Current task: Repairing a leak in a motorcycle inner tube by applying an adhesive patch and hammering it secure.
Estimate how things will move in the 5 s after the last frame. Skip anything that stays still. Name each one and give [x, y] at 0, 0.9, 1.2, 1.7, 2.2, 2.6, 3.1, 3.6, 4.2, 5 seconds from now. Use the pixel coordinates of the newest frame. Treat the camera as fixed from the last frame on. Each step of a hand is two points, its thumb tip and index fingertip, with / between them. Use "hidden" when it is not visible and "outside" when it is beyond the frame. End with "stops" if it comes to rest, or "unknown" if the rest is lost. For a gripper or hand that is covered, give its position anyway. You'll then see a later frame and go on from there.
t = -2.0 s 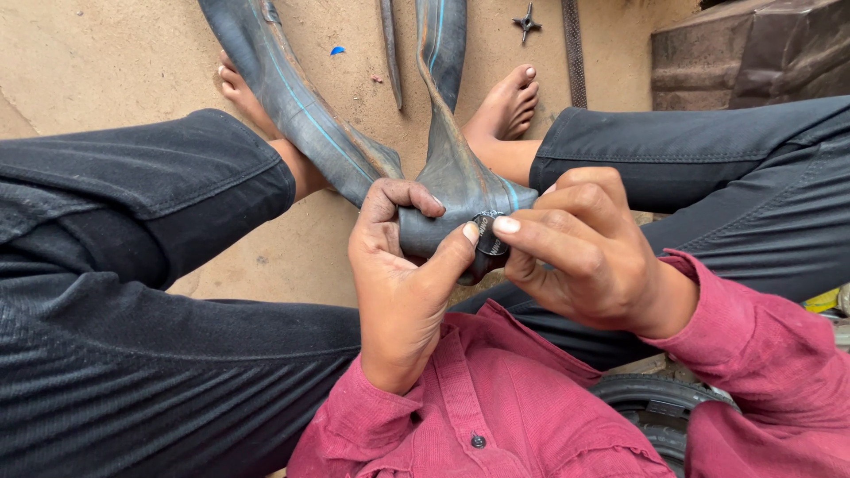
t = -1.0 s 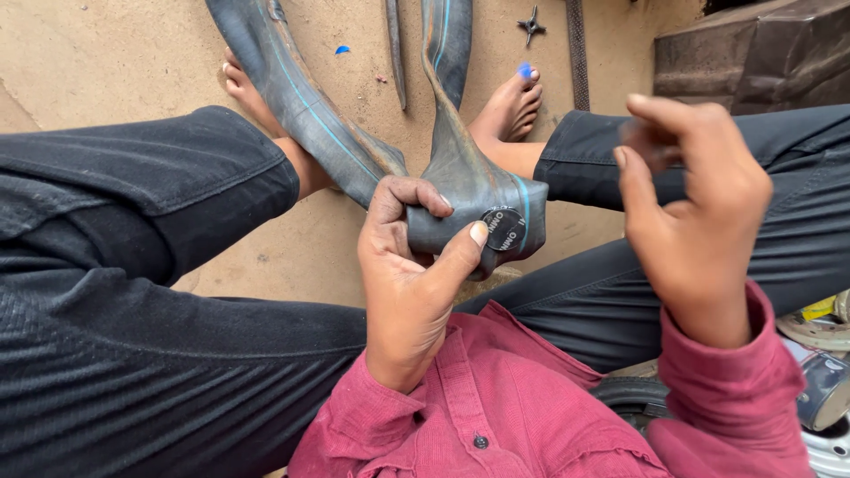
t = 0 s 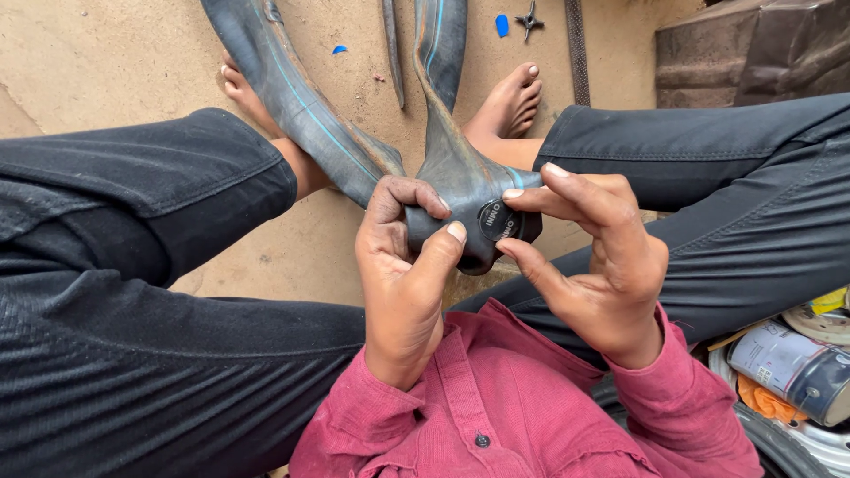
left hand: [457, 228]/[435, 209] [490, 225]/[434, 217] [496, 226]/[434, 216] [485, 225]/[434, 216] [490, 227]/[437, 218] [486, 220]/[443, 217] [490, 225]/[453, 230] [486, 228]/[456, 222] [480, 222]/[448, 228] [490, 233]/[448, 228]
right hand: [501, 242]/[556, 169] [504, 249]/[537, 180] [509, 244]/[526, 185] [516, 241]/[536, 179] [548, 218]/[577, 156] [516, 227]/[541, 142] [511, 221]/[540, 138] [513, 193]/[543, 149] [490, 212]/[523, 132] [501, 204]/[509, 146]

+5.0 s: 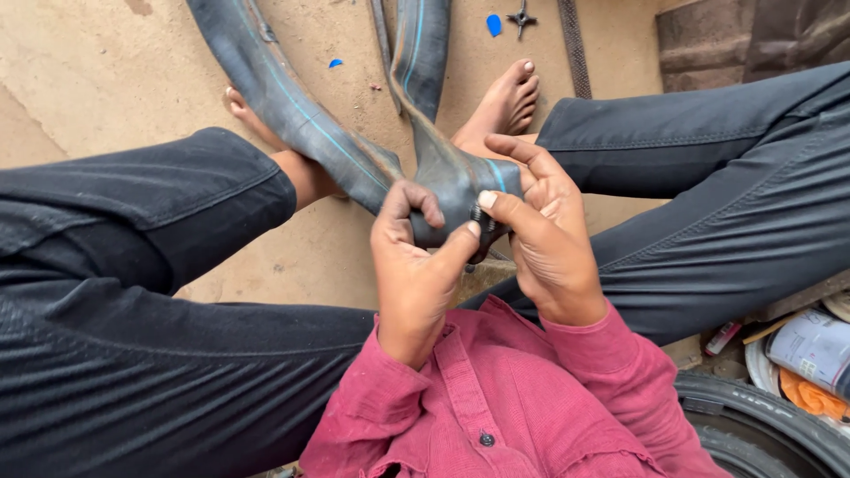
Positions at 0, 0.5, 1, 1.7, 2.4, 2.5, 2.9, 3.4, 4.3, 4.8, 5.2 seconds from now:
grey rubber inner tube with blue stripe: [448, 170] [457, 165] [444, 162] [450, 164] [447, 158] [449, 157] [450, 154] [445, 162] [443, 166] [434, 162] [430, 165]
round black repair patch: [483, 218] [484, 219] [475, 201] [481, 201] [490, 186] [496, 182] [509, 183] [506, 198] [494, 214] stops
left hand: [475, 223]/[434, 221] [480, 218]/[444, 224] [471, 210]/[432, 213] [477, 212]/[436, 195] [461, 210]/[430, 190] [466, 213]/[438, 191] [487, 225]/[462, 203] [493, 227]/[466, 218] [480, 217]/[444, 226] stops
right hand: [486, 195]/[491, 138] [481, 200]/[506, 133] [477, 202]/[491, 142] [488, 205]/[515, 117] [543, 197]/[588, 139] [525, 198]/[566, 137] [515, 193]/[552, 133] [515, 190]/[544, 127] [514, 198]/[536, 138] [524, 195]/[544, 140] [513, 195]/[523, 149]

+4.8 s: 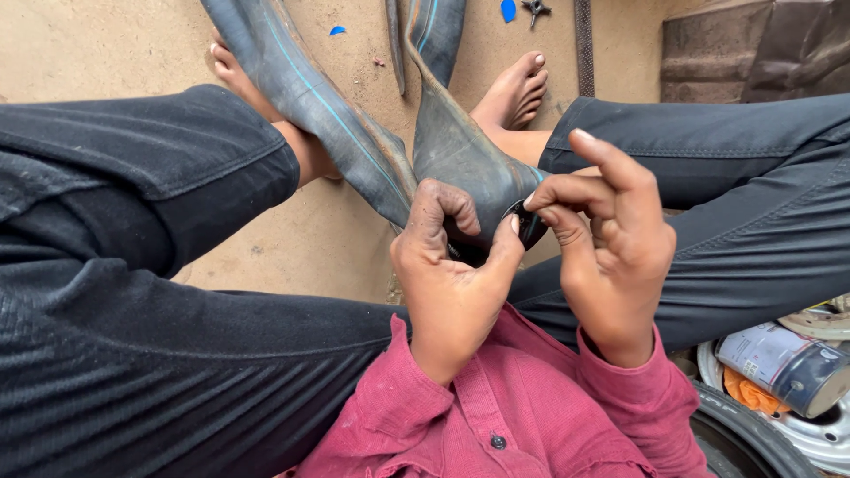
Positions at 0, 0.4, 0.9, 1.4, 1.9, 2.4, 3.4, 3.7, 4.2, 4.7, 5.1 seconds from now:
grey rubber inner tube with blue stripe: [465, 157] [460, 159] [456, 157] [453, 157] [449, 159] [447, 155] [446, 155] [441, 153] [438, 152] [433, 154] [430, 156]
left hand: [512, 218]/[468, 229] [507, 218]/[469, 233] [506, 216]/[467, 231] [506, 219]/[469, 236] [501, 216]/[465, 234] [497, 208]/[463, 229] [502, 216]/[474, 234] stops
right hand: [554, 200]/[588, 145] [543, 199]/[570, 153] [544, 204]/[580, 163] [540, 202]/[576, 158] [531, 205]/[556, 167] [532, 216]/[557, 172] [529, 204]/[587, 160] [532, 204]/[587, 161] [529, 213]/[595, 169] [528, 211]/[588, 173] [530, 208]/[578, 169]

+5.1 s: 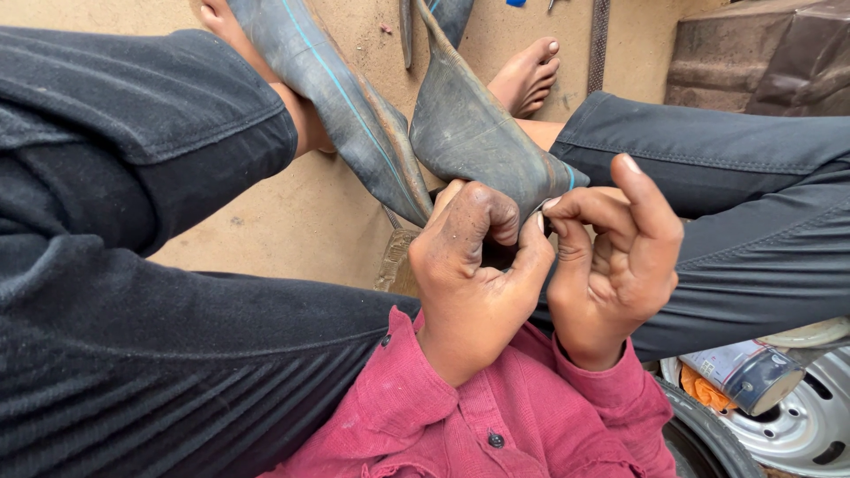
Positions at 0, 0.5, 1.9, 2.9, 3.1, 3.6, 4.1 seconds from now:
right hand: [564, 209]/[630, 175] [560, 209]/[631, 180] [544, 198]/[605, 115] [564, 197]/[576, 187] [566, 200]/[573, 191] [561, 195]/[575, 194] [542, 235]/[567, 231]

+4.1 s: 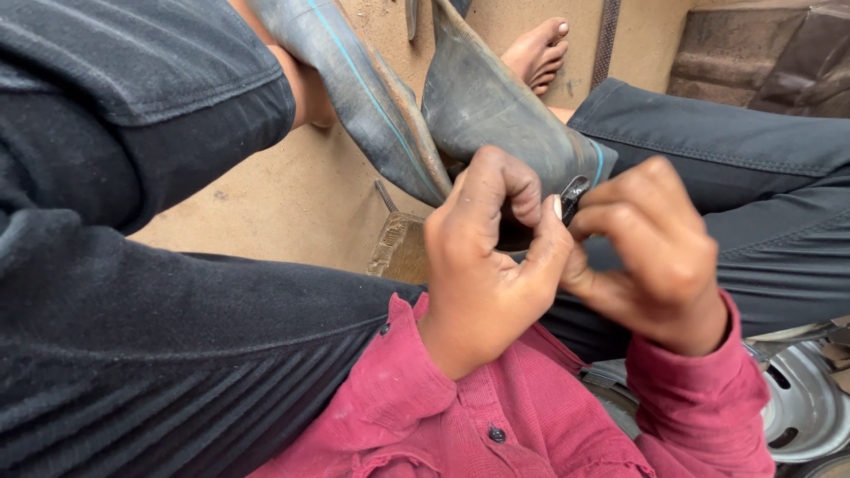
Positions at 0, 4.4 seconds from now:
grey rubber inner tube with blue stripe: [494, 113] outside
round black repair patch: [572, 194] outside
left hand: [553, 200]/[522, 216] outside

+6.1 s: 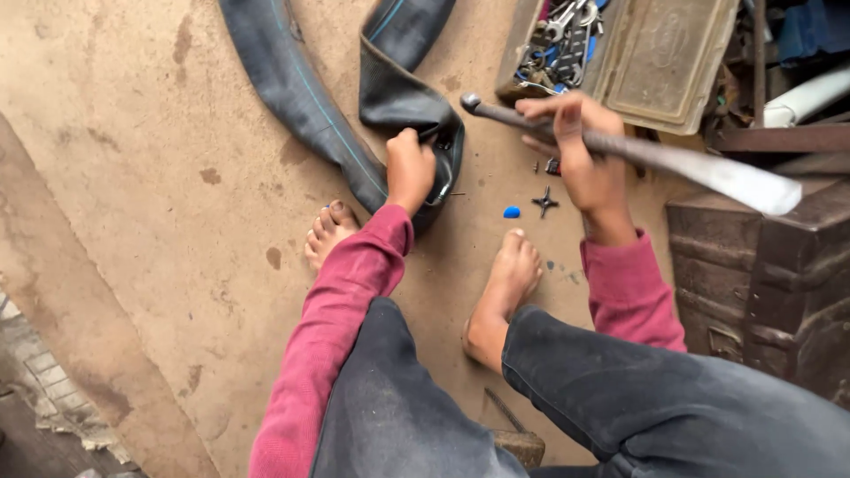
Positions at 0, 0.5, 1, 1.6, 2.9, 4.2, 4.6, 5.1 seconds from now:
grey rubber inner tube with blue stripe: [409, 106] [413, 111] [413, 123] [413, 127] [432, 124] [428, 131] [426, 137] [431, 120]
long metal tire lever: [624, 149] [586, 138] [563, 108] [554, 200] [545, 200] [584, 196] [575, 219] [561, 201]
left hand: [433, 138]/[423, 141] [439, 169]/[406, 126] [458, 238]/[426, 237] [395, 77]/[373, 58] [436, 198]/[422, 89] [436, 196]/[407, 83] [428, 202]/[410, 86] [428, 198]/[411, 84]
right hand: [570, 107]/[535, 119] [503, 120]/[496, 129] [475, 120]/[484, 137] [491, 174]/[495, 176] [482, 151]/[491, 168] [501, 136]/[493, 145] [482, 157]/[487, 171] [472, 155]/[483, 171]

